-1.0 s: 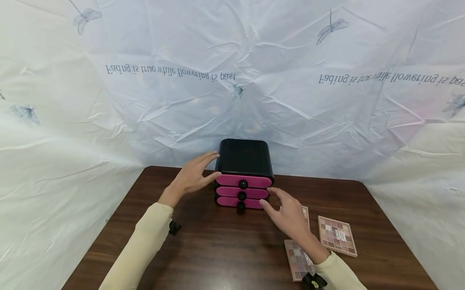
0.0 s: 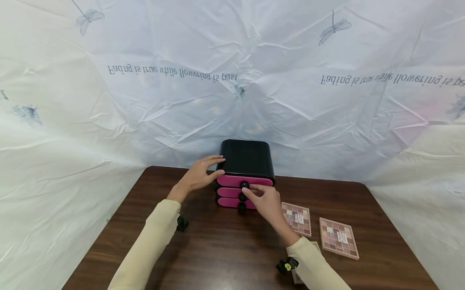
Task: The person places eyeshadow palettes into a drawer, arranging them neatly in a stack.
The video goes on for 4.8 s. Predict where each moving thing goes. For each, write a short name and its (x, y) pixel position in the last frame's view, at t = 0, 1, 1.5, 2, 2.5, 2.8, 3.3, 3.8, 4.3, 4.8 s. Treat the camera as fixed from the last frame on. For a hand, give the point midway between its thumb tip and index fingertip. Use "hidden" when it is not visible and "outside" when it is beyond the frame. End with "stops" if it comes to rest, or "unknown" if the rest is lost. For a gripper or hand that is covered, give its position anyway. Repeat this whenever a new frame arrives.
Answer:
pink drawer with black knob: (245, 182) (245, 183) (245, 186) (244, 191) (245, 193) (245, 195) (244, 198) stops
right hand: (246, 188) (243, 192) (243, 201) (243, 209) (243, 216) (243, 221) (244, 231) (244, 234) (258, 236) (298, 230)

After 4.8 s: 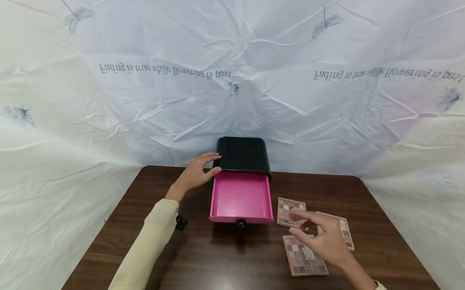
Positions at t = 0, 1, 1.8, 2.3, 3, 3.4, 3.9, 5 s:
pink eyeshadow palette: (335, 230) (335, 230) (335, 230) (334, 230) (335, 223) (331, 213) (316, 201) (256, 187)
right hand: (294, 224) (343, 220) (343, 230) (344, 234) (347, 227) (341, 215) (327, 203) (267, 190)

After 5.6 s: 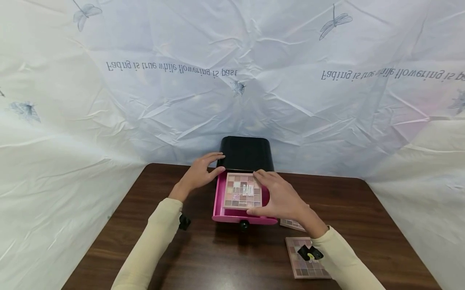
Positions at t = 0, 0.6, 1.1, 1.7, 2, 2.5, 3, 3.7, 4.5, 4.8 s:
pink eyeshadow palette: (243, 192) (236, 194) (235, 195) (240, 202) stops
right hand: (252, 193) (244, 195) (241, 194) (242, 197) (247, 194) (272, 197) (300, 215) (317, 244) (319, 256) (318, 259)

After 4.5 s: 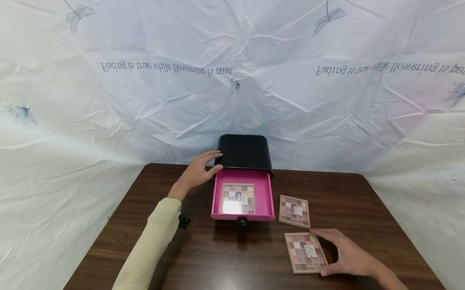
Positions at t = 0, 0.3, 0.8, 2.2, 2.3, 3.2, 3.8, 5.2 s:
pink eyeshadow palette: (307, 253) (307, 253) (307, 254) (320, 224) (320, 220) (268, 191) (242, 193) (239, 196)
right hand: (317, 251) (316, 255) (316, 254) (331, 226) (331, 222) (280, 193) (253, 194) (248, 196)

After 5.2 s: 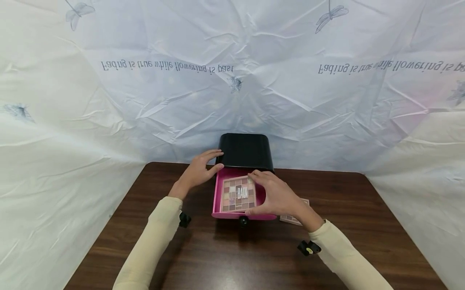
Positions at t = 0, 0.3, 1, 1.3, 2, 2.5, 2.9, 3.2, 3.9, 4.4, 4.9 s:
pink eyeshadow palette: (295, 212) (295, 212) (295, 212) (295, 212) (295, 212) (295, 212) (295, 210) (297, 209) (303, 201) (307, 193) (290, 187)
right hand: (248, 194) (253, 184) (288, 184) (298, 191) (306, 210) (307, 214) (306, 215) (309, 213) (316, 205) (318, 195) (301, 189)

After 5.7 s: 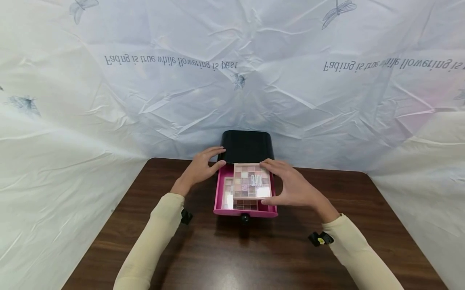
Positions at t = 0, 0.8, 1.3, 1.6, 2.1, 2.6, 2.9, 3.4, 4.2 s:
pink eyeshadow palette: (252, 181) (240, 187) (242, 192) stops
right hand: (263, 183) (250, 186) (252, 188) (255, 188) (247, 221) (246, 239) (246, 231) (244, 225) (244, 212)

